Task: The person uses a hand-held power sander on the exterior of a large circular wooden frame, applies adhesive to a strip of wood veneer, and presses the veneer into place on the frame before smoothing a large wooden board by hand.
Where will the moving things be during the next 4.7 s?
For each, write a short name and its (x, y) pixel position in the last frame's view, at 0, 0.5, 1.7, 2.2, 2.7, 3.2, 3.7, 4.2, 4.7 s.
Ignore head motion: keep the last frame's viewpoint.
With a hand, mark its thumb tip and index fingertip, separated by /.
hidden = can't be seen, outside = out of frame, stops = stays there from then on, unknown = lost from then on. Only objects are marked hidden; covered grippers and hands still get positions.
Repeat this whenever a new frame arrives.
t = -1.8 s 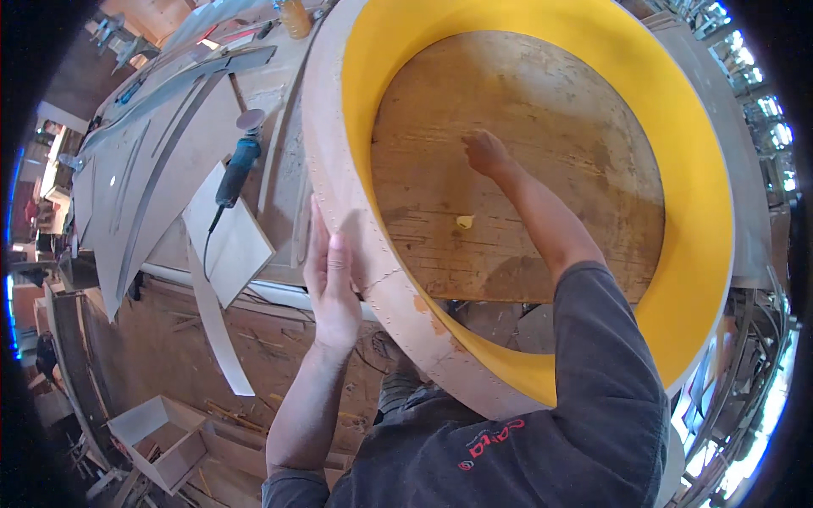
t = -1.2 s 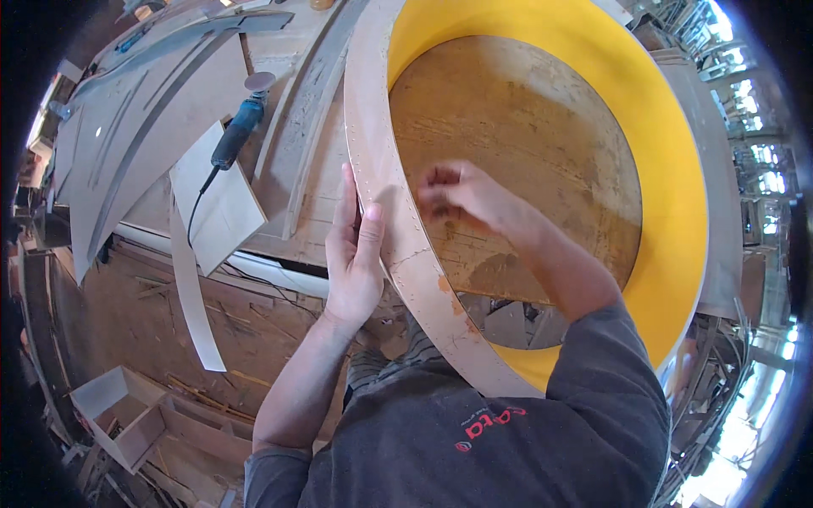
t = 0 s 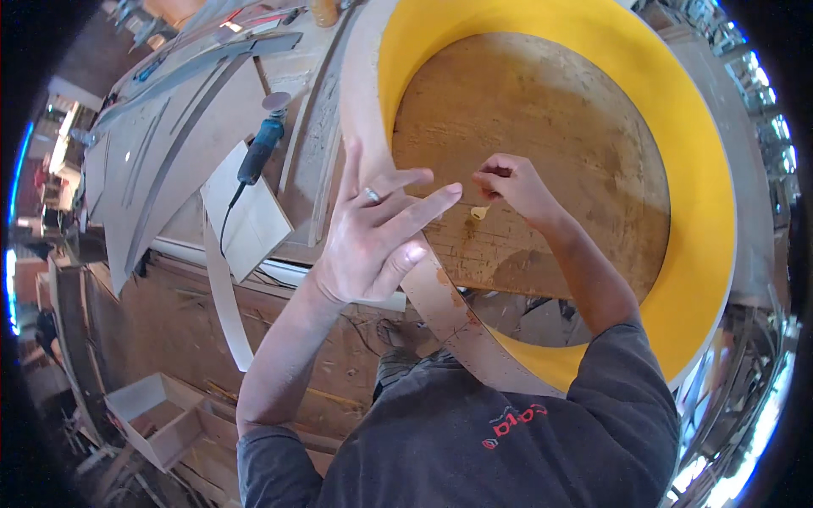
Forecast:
left hand: (426, 238)/(442, 178) (405, 218)/(427, 193) (435, 249)/(438, 191) (444, 260)/(439, 199) (445, 255)/(440, 191) (457, 247)/(452, 186) (344, 349)/(338, 346) (350, 408)/(348, 406) (331, 345)/(329, 341)
right hand: (480, 172)/(481, 176) (466, 219)/(469, 216) (457, 141)/(447, 131) (440, 143)/(435, 140) (473, 161)/(464, 152) (496, 144)/(496, 140) (535, 340)/(547, 340) (396, 402)/(395, 394) (405, 398)/(402, 391)

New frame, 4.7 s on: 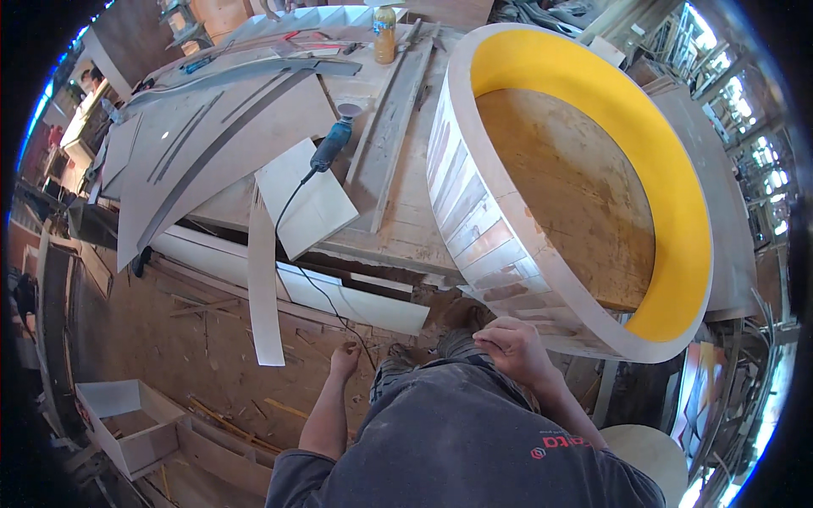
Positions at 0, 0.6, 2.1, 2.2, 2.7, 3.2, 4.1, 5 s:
left hand: (359, 348)/(355, 346) (354, 375)/(349, 374) (400, 343)/(391, 346) (402, 347)/(396, 345) (604, 423)/(604, 417) (668, 358)/(674, 316) (660, 357)/(666, 328) (662, 356)/(669, 330)
right hand: (481, 345)/(479, 337) (529, 344)/(532, 337) (545, 436)/(550, 437) (520, 450)/(520, 454) (518, 467)/(518, 469) (663, 389)/(677, 374) (669, 349)/(671, 329) (669, 351)/(672, 329)

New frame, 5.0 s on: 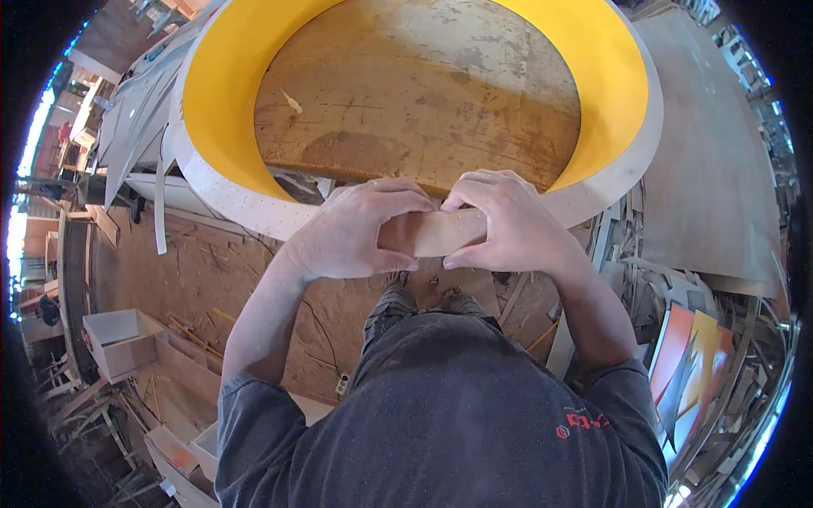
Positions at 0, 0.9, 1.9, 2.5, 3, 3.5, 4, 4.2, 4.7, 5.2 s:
small white glue bottle with long nozzle: (293, 104) (293, 104) (332, 67) (527, 292) (484, 318) (478, 306) (482, 305) (483, 304) (484, 302) (487, 298)
left hand: (410, 263)/(430, 208) (197, 285)/(203, 276) (144, 206)/(149, 194) (361, 264)/(442, 211) (376, 257)/(443, 216) (377, 251)/(440, 224) stops
right hand: (453, 261)/(457, 212) (419, 175)/(431, 159) (329, 75)/(338, 77) (516, 312)/(538, 295) (472, 334)/(497, 320) (468, 321)/(491, 310) (472, 322)/(496, 309) (472, 321)/(496, 308) (474, 319)/(496, 306) (476, 315)/(501, 303)

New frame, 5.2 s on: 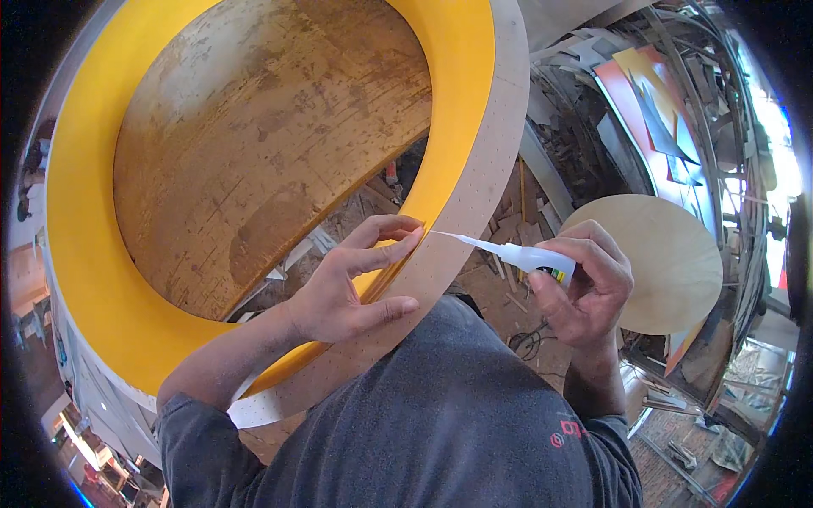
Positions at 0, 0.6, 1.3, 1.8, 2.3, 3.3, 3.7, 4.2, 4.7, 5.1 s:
small white glue bottle with long nozzle: (537, 260) (538, 258) (537, 261) (541, 257) (530, 266) (570, 215) (525, 88) (295, 131) (292, 147) (292, 147)
left hand: (413, 314)/(428, 236) (414, 313)/(428, 236) (414, 313)/(428, 236) (412, 313)/(427, 234) (410, 312)/(426, 234) (407, 302)/(365, 210) (367, 361)/(312, 324) (322, 348)/(267, 359) (324, 345)/(256, 331) (347, 358)/(264, 326)
right hand: (536, 274)/(544, 249) (537, 271)/(545, 247) (537, 274)/(544, 249) (540, 270)/(545, 245) (530, 279)/(535, 255) (571, 228)/(564, 211) (485, 117)/(491, 95) (310, 136)/(301, 129) (326, 123)/(322, 109) (495, 236)/(426, 200)

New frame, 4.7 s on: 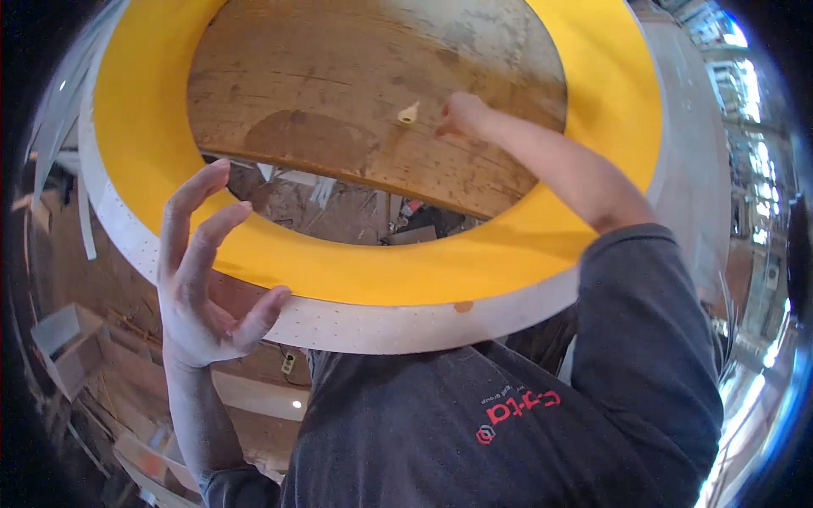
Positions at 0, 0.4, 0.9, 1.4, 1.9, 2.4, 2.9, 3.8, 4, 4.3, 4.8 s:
left hand: (286, 290)/(249, 210) (296, 323)/(266, 218) (400, 353)/(453, 236) (407, 353)/(451, 220) (412, 348)/(435, 221) (416, 378)/(432, 243) (204, 346)/(182, 345) (401, 414)/(410, 413) (450, 370)/(457, 363) (442, 364)/(444, 359) (441, 434)/(453, 440)
right hand: (439, 132)/(448, 119) (488, 349)/(478, 278) (472, 341)/(462, 291) (471, 345)/(459, 294) (635, 167)/(666, 161) (590, 231)/(600, 233) (571, 216)/(561, 206) (240, 291)/(235, 283) (229, 330)/(226, 325) (270, 371)/(266, 365) (310, 412)/(303, 406)

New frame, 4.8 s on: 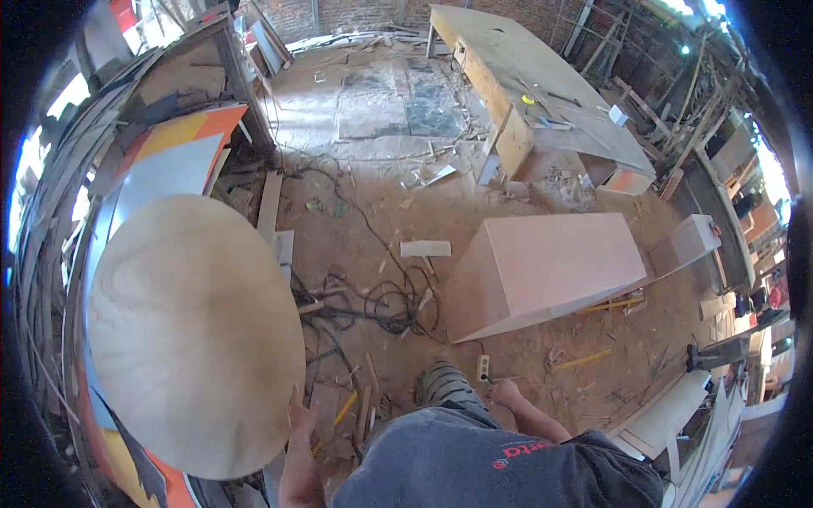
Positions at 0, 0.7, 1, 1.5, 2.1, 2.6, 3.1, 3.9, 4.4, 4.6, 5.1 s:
left hand: (317, 405)/(292, 387) (297, 274)/(288, 274) (290, 229)/(285, 231) (293, 108)/(292, 107) (340, 82)/(339, 83) (362, 51)/(361, 53) (370, 41)/(368, 43) (402, 31)/(402, 33) (414, 24)/(415, 27) (440, 23)/(441, 24) (445, 35)/(449, 31)
right hand: (485, 396)/(491, 396) (406, 197)/(408, 197) (395, 167)/(399, 169) (418, 218)/(423, 222) (413, 59)/(414, 61) (409, 82)/(408, 88) (430, 45)/(429, 50) (402, 23)/(401, 28) (448, 35)/(449, 39) (474, 42)/(477, 45) (529, 61)/(535, 63)

